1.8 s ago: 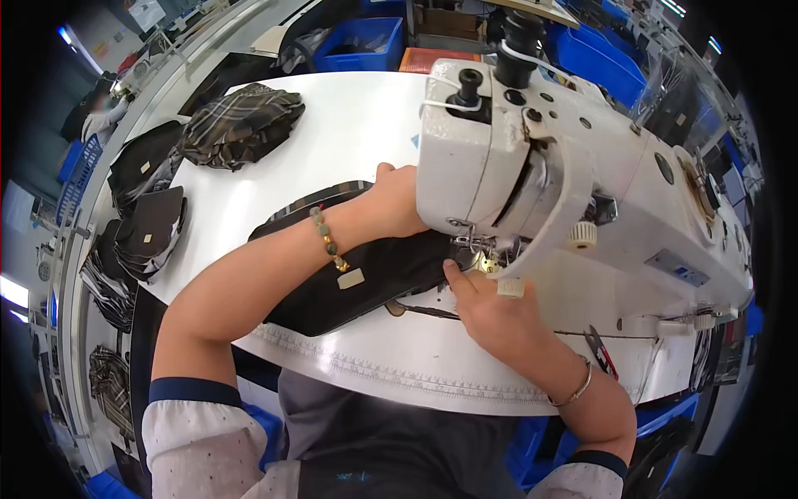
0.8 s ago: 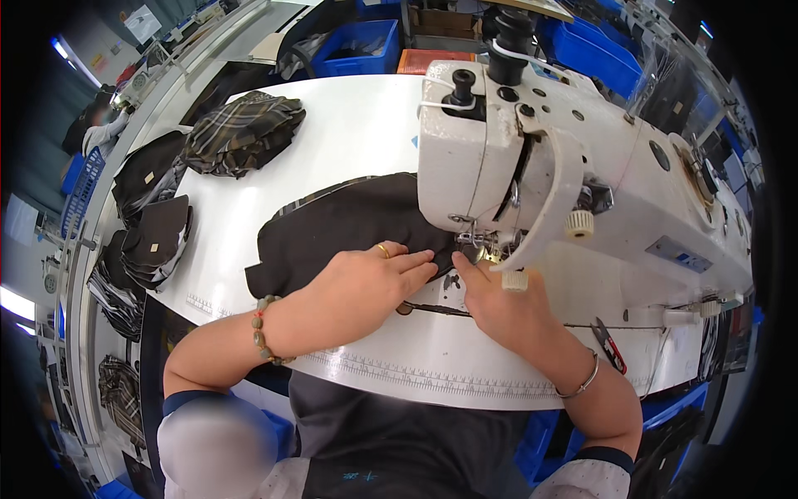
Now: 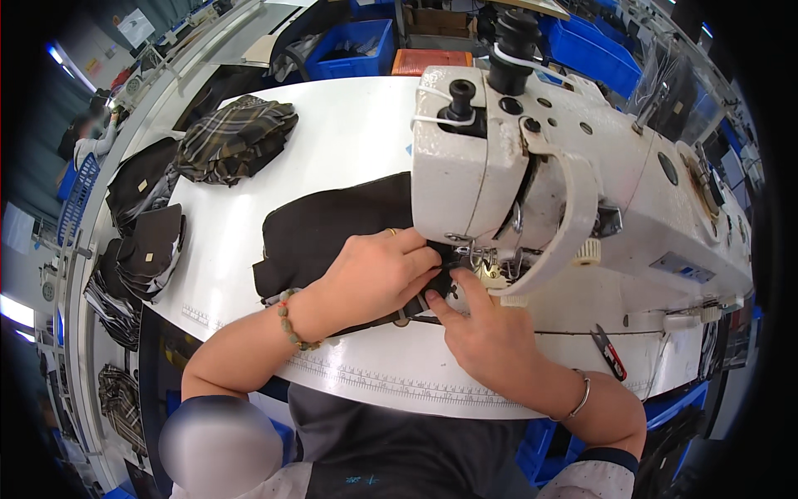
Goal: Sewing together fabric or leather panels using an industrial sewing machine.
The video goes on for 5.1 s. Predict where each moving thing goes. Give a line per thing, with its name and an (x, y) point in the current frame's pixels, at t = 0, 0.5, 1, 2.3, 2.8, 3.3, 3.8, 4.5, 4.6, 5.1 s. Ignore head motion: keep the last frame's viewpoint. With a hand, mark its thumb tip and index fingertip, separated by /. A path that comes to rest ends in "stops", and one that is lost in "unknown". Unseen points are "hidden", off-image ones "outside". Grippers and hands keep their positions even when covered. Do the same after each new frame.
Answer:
black fabric panel with plaid backing and sticker: (339, 232) (329, 234) (331, 232) (343, 242) (345, 233) (362, 250) (354, 250) (370, 276) (369, 274) (378, 277)
left hand: (426, 278)/(428, 265) (420, 268)/(425, 254) (412, 276)/(434, 265) (431, 284)/(444, 261) (410, 290)/(436, 259) (416, 304)/(438, 279) (424, 296)/(441, 266) (394, 336)/(430, 293) (395, 336)/(430, 292) (406, 343)/(439, 303)
right hand: (456, 318)/(438, 295) (457, 322)/(443, 299) (459, 313)/(455, 290) (456, 309)/(447, 285) (455, 307)/(448, 285) (425, 347)/(430, 305) (425, 353)/(438, 294) (431, 343)/(432, 326) (420, 369)/(417, 350) (441, 357)/(440, 346)

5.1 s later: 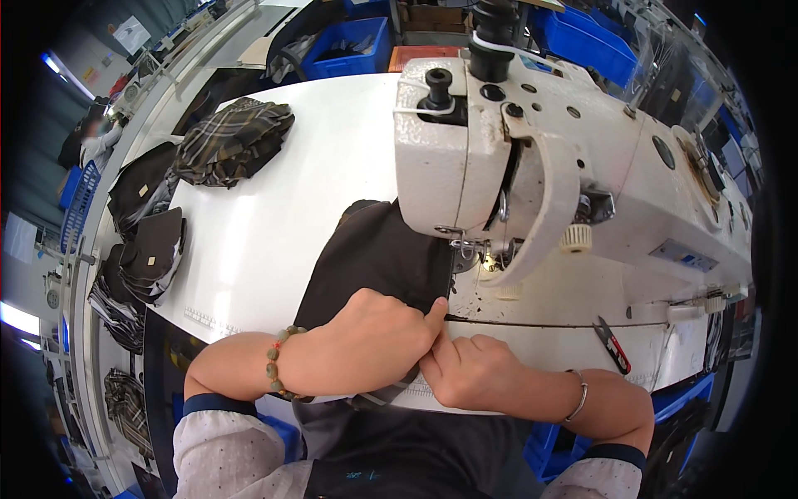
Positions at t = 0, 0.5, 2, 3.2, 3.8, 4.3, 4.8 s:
black fabric panel with plaid backing and sticker: (377, 274) (371, 247) (369, 227) (368, 196) (375, 184) (368, 193) (369, 192)
left hand: (406, 340)/(438, 298) (429, 304)/(448, 257) (407, 308)/(419, 296) (415, 281)/(438, 263) (416, 272)/(434, 263) (416, 299)/(424, 284) (424, 293)/(428, 276)
right hand: (442, 353)/(441, 342) (450, 326)/(445, 311) (450, 334)/(442, 313) (441, 320)/(442, 296) (443, 323)/(438, 301) (434, 341)/(429, 312) (432, 338)/(435, 314)

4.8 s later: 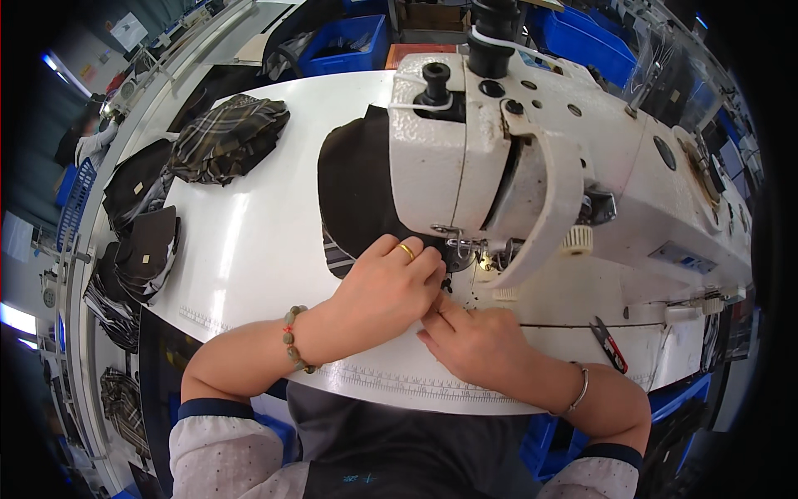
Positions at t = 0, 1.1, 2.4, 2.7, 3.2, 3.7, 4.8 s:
black fabric panel with plaid backing and sticker: (364, 190) (356, 199) (342, 228) (336, 221) (371, 306) (369, 365) (356, 360)
left hand: (419, 292)/(423, 275) (422, 283)/(427, 265) (421, 300)/(430, 281) (424, 284)/(434, 263) (384, 302)/(363, 273) (402, 316)/(399, 276) (386, 296)/(405, 286)
right hand: (428, 337)/(430, 314) (422, 341)/(426, 307) (436, 331)/(438, 316) (438, 319)/(438, 300) (420, 344)/(440, 299) (442, 317)/(453, 308) (443, 307)/(444, 294)

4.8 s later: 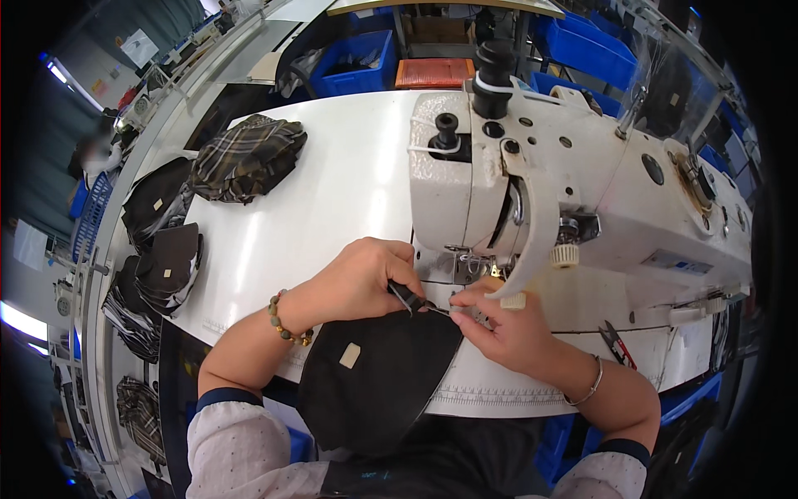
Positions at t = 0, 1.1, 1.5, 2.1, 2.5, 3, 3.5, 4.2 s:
black fabric panel with plaid backing and sticker: (377, 368) (383, 373) (383, 377) (376, 371) (358, 369) (339, 286) (355, 243) (360, 239)
left hand: (404, 308)/(422, 298) (429, 315)/(439, 306) (422, 325)/(438, 312) (423, 329)/(426, 321) (424, 344)/(428, 333) (427, 295)/(442, 263) (441, 271)/(455, 245) (431, 308)/(443, 293)
right hand: (458, 317)/(458, 305) (461, 318)/(463, 317) (453, 327)/(457, 321) (463, 314)/(470, 307) (457, 353)/(438, 348) (464, 316)/(447, 293) (478, 294)/(464, 273) (477, 318)/(458, 293)

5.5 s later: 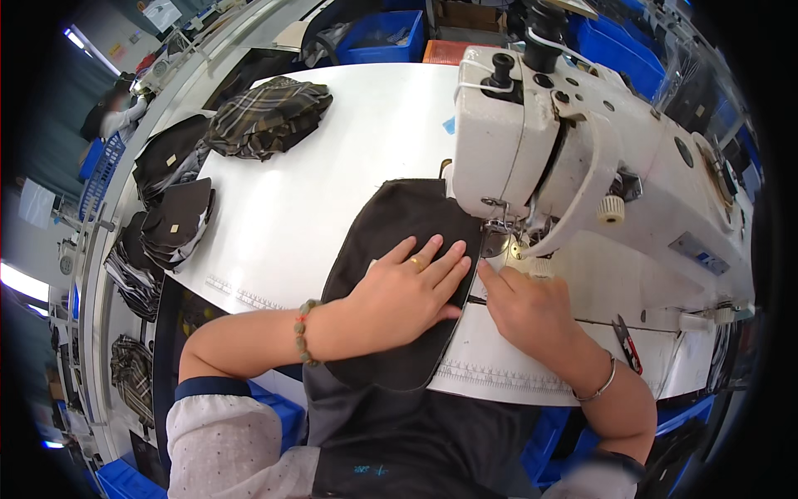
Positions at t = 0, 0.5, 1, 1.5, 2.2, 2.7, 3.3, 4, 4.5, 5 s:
black fabric panel with plaid backing and sticker: (393, 256) (404, 277) (404, 266) (412, 232) (418, 210) (417, 208) (408, 178) (386, 237) (385, 227) (369, 244)
left hand: (454, 318)/(463, 266) (401, 380)/(417, 369) (420, 349)/(443, 326) (448, 317)/(468, 287) (451, 291)/(464, 262) (439, 305)/(455, 291) (451, 260)/(466, 243) (467, 296)/(476, 260) (470, 281)/(477, 251) (444, 299)/(451, 278)
right hand: (495, 292)/(482, 267) (482, 321)/(480, 313) (451, 363)/(449, 352) (467, 339)/(463, 328) (479, 319)/(473, 302) (488, 319)/(470, 295) (499, 276)/(484, 249) (501, 269)/(494, 249) (502, 265)/(495, 245) (487, 281)/(480, 264)

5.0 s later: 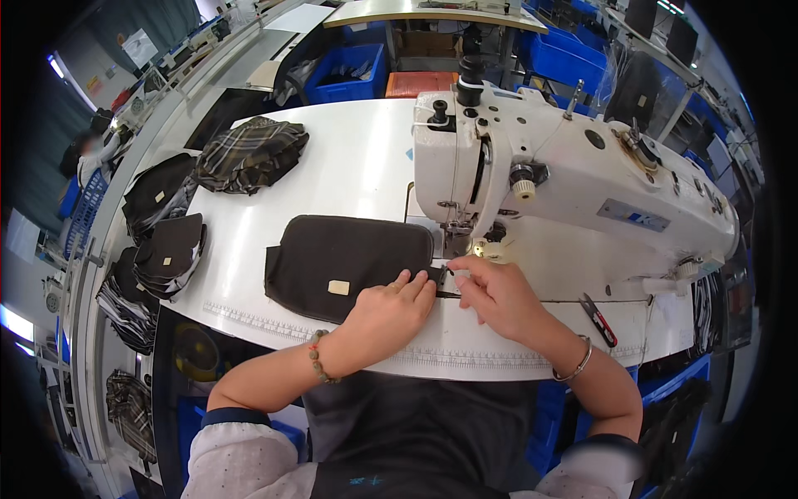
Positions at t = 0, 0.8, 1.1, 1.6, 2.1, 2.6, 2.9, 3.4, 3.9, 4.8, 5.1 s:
black fabric panel with plaid backing and sticker: (352, 264) (663, 431) (650, 436) hidden hidden hidden hidden hidden hidden hidden hidden
plaid fabric panel: (251, 151) (251, 151) (251, 151) (251, 151) (251, 151) (257, 151) (257, 151) (255, 151) (238, 138) (316, 304) (340, 298)
left hand: (424, 303)/(428, 284) (360, 310)/(358, 309) (367, 316)/(365, 316) (370, 305)/(366, 297) (282, 150)/(276, 142) (248, 137)/(248, 143) (250, 135)/(250, 141) (244, 125)/(247, 128) (221, 107)/(226, 111) (389, 320)/(389, 314) (404, 332)/(405, 318)
right hand: (459, 281)/(451, 268) (658, 479)/(670, 467) (669, 442)/(674, 440) (675, 410)/(682, 404) (585, 363)/(589, 349) (558, 350)/(558, 337) (559, 352)/(558, 337) (558, 355)/(558, 337) (558, 355)/(557, 337) (456, 318)/(456, 288) (427, 324)/(424, 310)

